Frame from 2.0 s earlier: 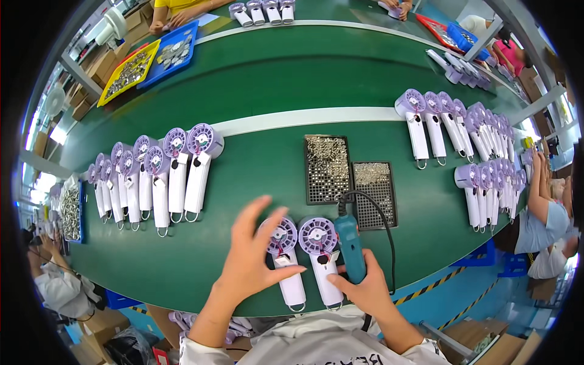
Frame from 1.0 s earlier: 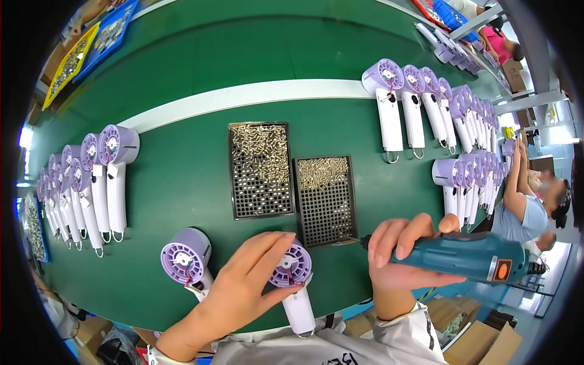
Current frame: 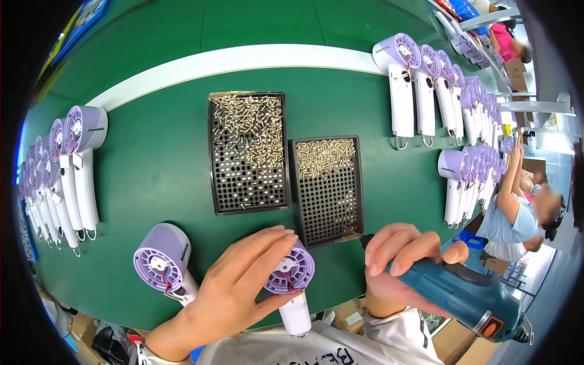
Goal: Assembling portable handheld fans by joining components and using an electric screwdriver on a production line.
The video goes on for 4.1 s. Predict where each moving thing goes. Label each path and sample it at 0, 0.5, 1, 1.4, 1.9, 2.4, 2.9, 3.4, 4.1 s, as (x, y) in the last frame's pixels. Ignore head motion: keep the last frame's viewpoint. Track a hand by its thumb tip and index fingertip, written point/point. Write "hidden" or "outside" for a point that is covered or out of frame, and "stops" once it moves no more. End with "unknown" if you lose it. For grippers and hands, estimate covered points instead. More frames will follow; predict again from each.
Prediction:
teal electric screwdriver: (443, 287) (430, 359) (401, 351) (404, 364) (460, 341) (468, 247) (462, 261) (434, 357) (398, 344)
left hand: (292, 292)/(292, 240) (295, 288)/(292, 237) (298, 290)/(295, 240) (299, 288)/(298, 238) (304, 289)/(300, 240) (301, 287)/(295, 237) (301, 286)/(292, 237) (305, 281)/(289, 229) (305, 284)/(290, 227)
right hand: (457, 315)/(457, 254) outside/(464, 336) outside/(397, 329) outside/(400, 336) (478, 361)/(495, 325) (485, 281)/(480, 209) (472, 298)/(466, 226) outside/(473, 345) outside/(375, 309)

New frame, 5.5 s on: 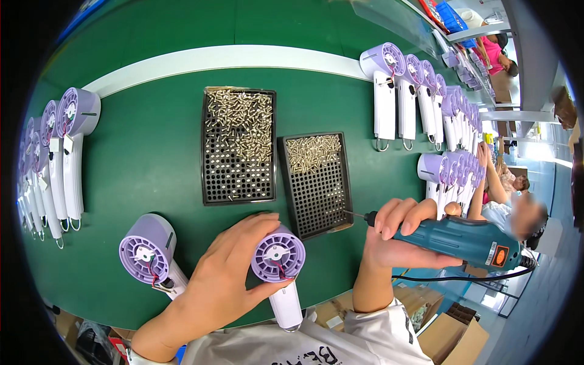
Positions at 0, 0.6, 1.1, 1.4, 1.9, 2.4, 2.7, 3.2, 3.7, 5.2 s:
teal electric screwdriver: (447, 238) (461, 304) (424, 313) outside outside (471, 270) (445, 257) (440, 248) (443, 248) (417, 364)
purple and white handheld fan: (282, 281) (286, 278) (288, 277) (290, 277) (294, 274) (275, 275) stops
purple and white handheld fan: (168, 276) (168, 276) (168, 276) (168, 276) (168, 276) (168, 276) (178, 283) (222, 292) stops
left hand: (285, 280)/(275, 224) (289, 276)/(278, 220) (290, 277)/(280, 221) (283, 271)/(281, 221) (288, 270)/(284, 218) (280, 304)/(267, 262) (191, 290)/(150, 220) (225, 281)/(203, 242) (225, 277)/(202, 237) (261, 321)/(248, 315)
right hand: (462, 271)/(451, 206) (477, 327)/(492, 270) (450, 336)/(435, 281) outside/(333, 343) (307, 355)/(328, 333) (481, 303)/(499, 236) (450, 290)/(445, 218) (446, 284)/(434, 209) (451, 281)/(445, 209) outside/(429, 349)

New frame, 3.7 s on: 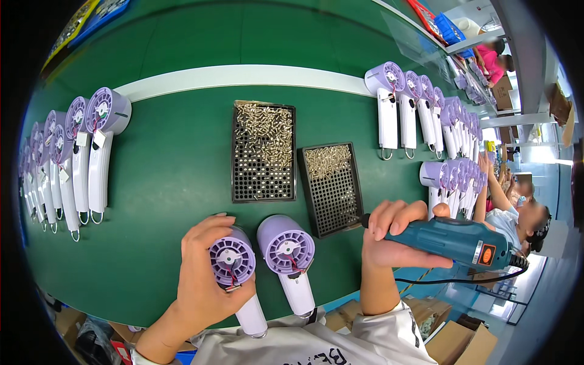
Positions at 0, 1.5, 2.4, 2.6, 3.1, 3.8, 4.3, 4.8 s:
teal electric screwdriver: (443, 238) (427, 332) outside (365, 363) (349, 342) (450, 321) (446, 246) (442, 243)
left hand: (245, 273)/(228, 232) (279, 310)/(268, 304) (268, 294)/(264, 224) (267, 290)/(265, 229) (249, 238)/(264, 230) (230, 239)/(256, 233) (227, 243)/(257, 232) (216, 249)/(254, 232)
right hand: (453, 269)/(441, 203) (459, 342)/(436, 308) outside/(386, 352) outside/(342, 336) outside/(309, 307) (451, 343)/(465, 296) (458, 279)/(443, 215) (454, 278)/(438, 211)

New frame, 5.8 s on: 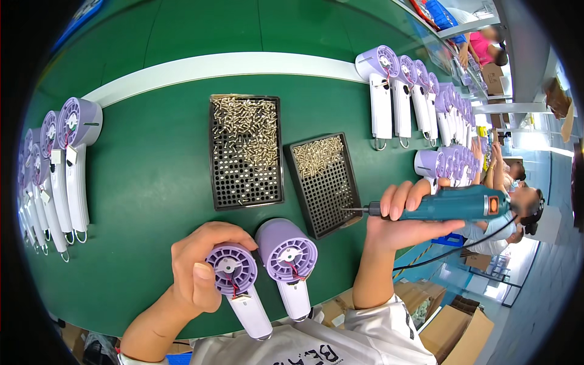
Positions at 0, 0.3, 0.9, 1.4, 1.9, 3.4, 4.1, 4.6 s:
teal electric screwdriver: (443, 205) (437, 198) (433, 183) (443, 238) (424, 349) (346, 283) (444, 232) (456, 247)
purple and white handheld fan: (242, 291) (240, 291) (238, 294) (238, 294) (225, 303) (224, 294) (239, 288) (231, 295)
left hand: (201, 264)/(240, 237) (200, 263)/(238, 238) (204, 260)/(239, 239) (195, 265)/(239, 235) (200, 261)/(239, 212) (179, 233)/(216, 206) (145, 258)/(220, 222) (143, 255)/(221, 219)
right hand: (463, 227)/(445, 175) (462, 218)/(441, 171) (458, 197)/(432, 160) (450, 275)/(435, 200) outside/(460, 324) (229, 323)/(219, 279) (461, 260)/(445, 200) (471, 277)/(462, 210)

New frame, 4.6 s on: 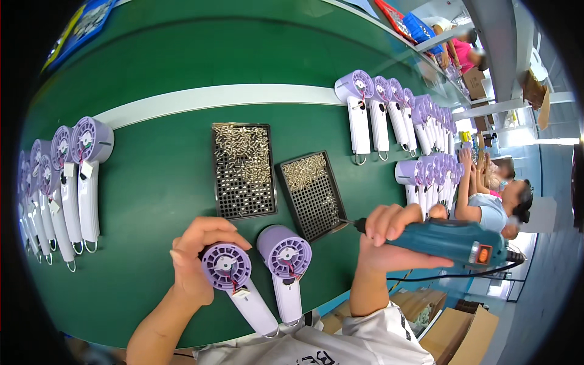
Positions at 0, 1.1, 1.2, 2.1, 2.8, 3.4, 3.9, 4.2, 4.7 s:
teal electric screwdriver: (436, 239) (303, 335) (300, 332) (373, 292) (396, 286) (269, 267) (170, 179) (164, 156) (180, 127)
purple and white handheld fan: (287, 277) (287, 277) (287, 277) (287, 277) (287, 277) (250, 284) (158, 176) (151, 152) (165, 140)
purple and white handheld fan: (241, 289) (237, 298) (235, 298) (285, 330) (233, 317) (219, 313) (112, 220) (103, 194) (104, 180)
left hand: (165, 254)/(229, 228) (243, 246)/(247, 225) (244, 243)/(251, 225) (245, 232)/(253, 222) (246, 251)/(259, 241) (232, 304)/(207, 282) (167, 217)/(149, 191) (162, 192)/(143, 163) (154, 180)/(144, 148)
right hand: (456, 265)/(437, 206) (269, 341)/(253, 308) (292, 343)/(260, 306) (394, 317)/(329, 280) (413, 304)/(371, 263) (249, 295)/(266, 271) (170, 220)/(188, 191) (167, 196)/(181, 174) (169, 168)/(192, 145)

